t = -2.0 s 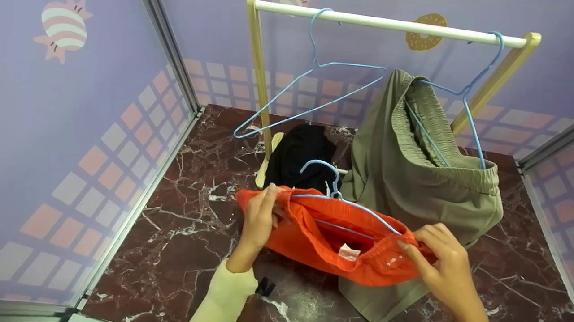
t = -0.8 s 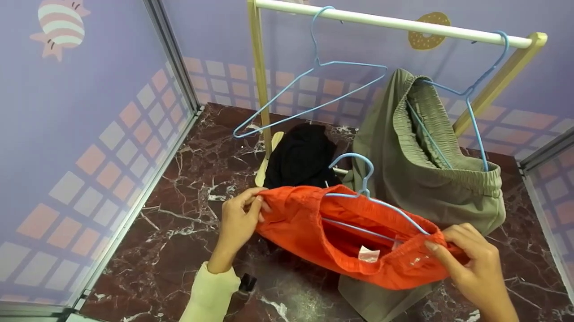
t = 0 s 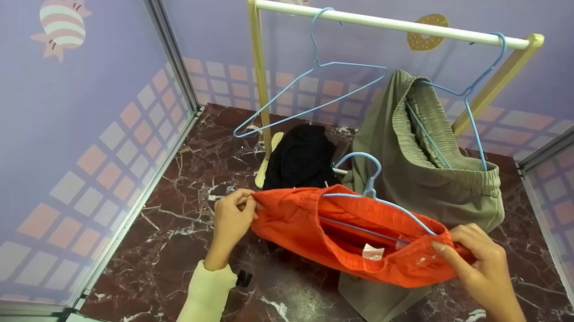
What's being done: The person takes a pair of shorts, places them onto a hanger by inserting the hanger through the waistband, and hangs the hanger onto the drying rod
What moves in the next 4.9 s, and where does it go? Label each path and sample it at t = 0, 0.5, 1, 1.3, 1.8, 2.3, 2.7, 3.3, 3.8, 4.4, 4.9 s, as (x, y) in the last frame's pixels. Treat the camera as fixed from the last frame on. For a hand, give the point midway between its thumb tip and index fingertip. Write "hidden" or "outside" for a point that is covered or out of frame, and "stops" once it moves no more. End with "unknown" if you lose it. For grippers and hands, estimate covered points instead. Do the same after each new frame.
orange shorts: (348, 240) (355, 238) (359, 239) (361, 234) (375, 223) (398, 206) (411, 190) (405, 179) (400, 161) (390, 151) (386, 149)
blue wire hanger: (369, 196) (391, 196) (397, 194) (399, 183) (431, 170) (478, 157) (507, 139) (474, 116) (465, 95) (439, 85) (426, 83)
black shorts with white drawstring: (301, 161) (301, 161) (301, 161) (301, 161) (301, 161) (301, 161) (301, 161) (301, 161) (301, 161) (292, 188) (287, 190)
left hand: (252, 193) (242, 192) (250, 193) (262, 193) (274, 189) (274, 197) (272, 201) (275, 212) (273, 216) (274, 218) (285, 218)
right hand: (433, 240) (452, 244) (452, 246) (451, 245) (474, 245) (499, 245) (500, 236) (475, 218) (460, 194) (440, 175) (430, 163)

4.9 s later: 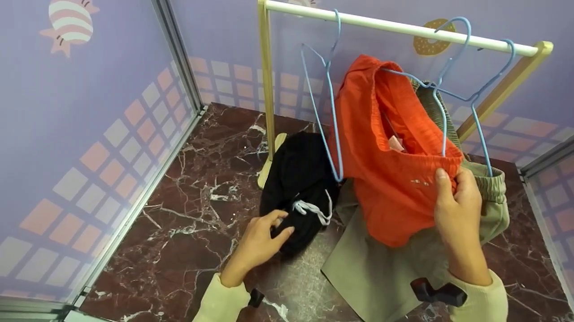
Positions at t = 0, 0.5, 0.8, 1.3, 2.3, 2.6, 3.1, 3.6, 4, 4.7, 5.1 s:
orange shorts: (393, 152) (388, 150) (384, 157) (381, 158) (382, 150) stops
blue wire hanger: (434, 88) (426, 85) (416, 87) stops
black shorts with white drawstring: (300, 191) (300, 195) (300, 198) (304, 204) (311, 204) (312, 205) (312, 203) (315, 207) (321, 215) (328, 220) (330, 224)
left hand: (288, 219) (293, 221) (295, 220) (298, 216) (312, 210) (320, 212) (332, 221) (342, 234) (334, 226) (311, 219) (300, 210)
right hand: (436, 168) (429, 160) (423, 164) (417, 162) (382, 214) (348, 223) (335, 225) (349, 216) (361, 209) (369, 203) (368, 208)

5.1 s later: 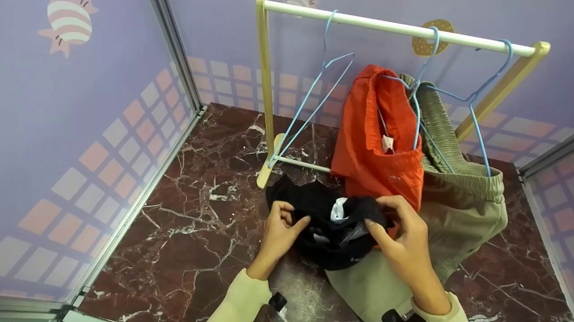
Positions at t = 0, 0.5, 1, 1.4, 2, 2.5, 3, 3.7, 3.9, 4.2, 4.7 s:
black shorts with white drawstring: (328, 224) (334, 225) (341, 229) (343, 234) (338, 235) (328, 239) (329, 244) (321, 250) stops
left hand: (298, 210) (294, 211) (296, 217) (296, 231) (289, 231) (287, 221) (293, 224) (296, 223) (290, 220) stops
right hand: (367, 207) (383, 203) (391, 205) (400, 210) (395, 214) (372, 224) (365, 228) (346, 227) (345, 214) (341, 191) (330, 166)

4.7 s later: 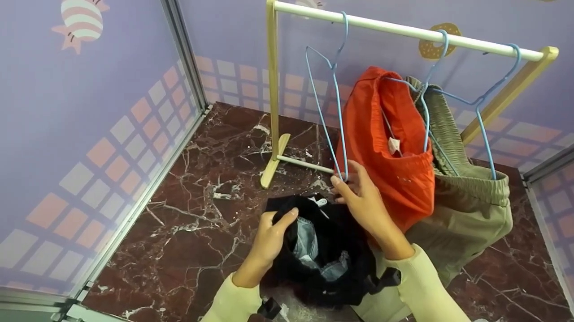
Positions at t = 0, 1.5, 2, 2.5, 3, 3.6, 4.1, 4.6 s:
blue wire hanger: (332, 89) (330, 88) (335, 82) (339, 90) (344, 103) (349, 124) (345, 143) (346, 161)
left hand: (294, 215) (293, 217) (292, 218) (293, 215) (290, 214) (287, 212) (284, 210) (284, 208)
right hand: (336, 167) (331, 157) (333, 150) (340, 167) (347, 176) (364, 198) (378, 209) (384, 220)

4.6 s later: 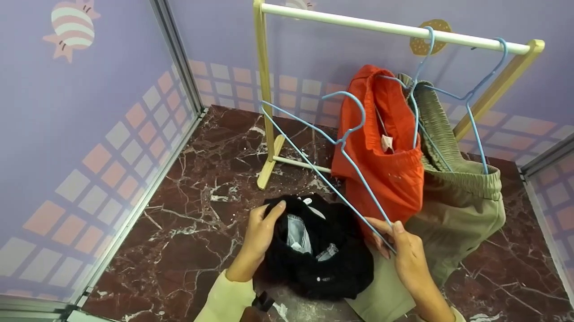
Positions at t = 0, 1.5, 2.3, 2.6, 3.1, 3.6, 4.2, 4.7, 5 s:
blue wire hanger: (336, 159) (346, 207) (359, 224) (363, 234) (351, 241) (339, 239) (330, 237) (324, 238) (321, 239)
left hand: (279, 208) (269, 192) (264, 189) (264, 189) (270, 192) (278, 196) (284, 201) (291, 209) (294, 213)
right hand: (378, 218) (407, 249) (427, 258) (434, 261) (430, 266) (417, 265) (408, 266) (402, 264) (398, 262)

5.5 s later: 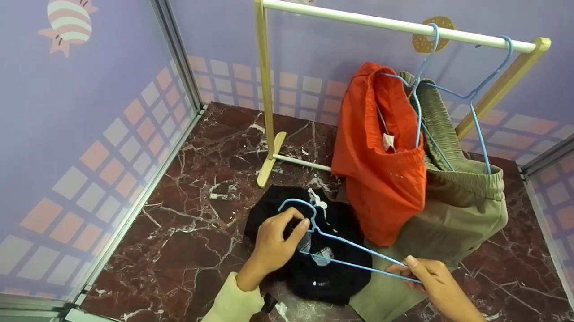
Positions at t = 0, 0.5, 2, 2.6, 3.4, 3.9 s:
right hand: (395, 259) (391, 257) (363, 254) (340, 237) (341, 247) (351, 252)

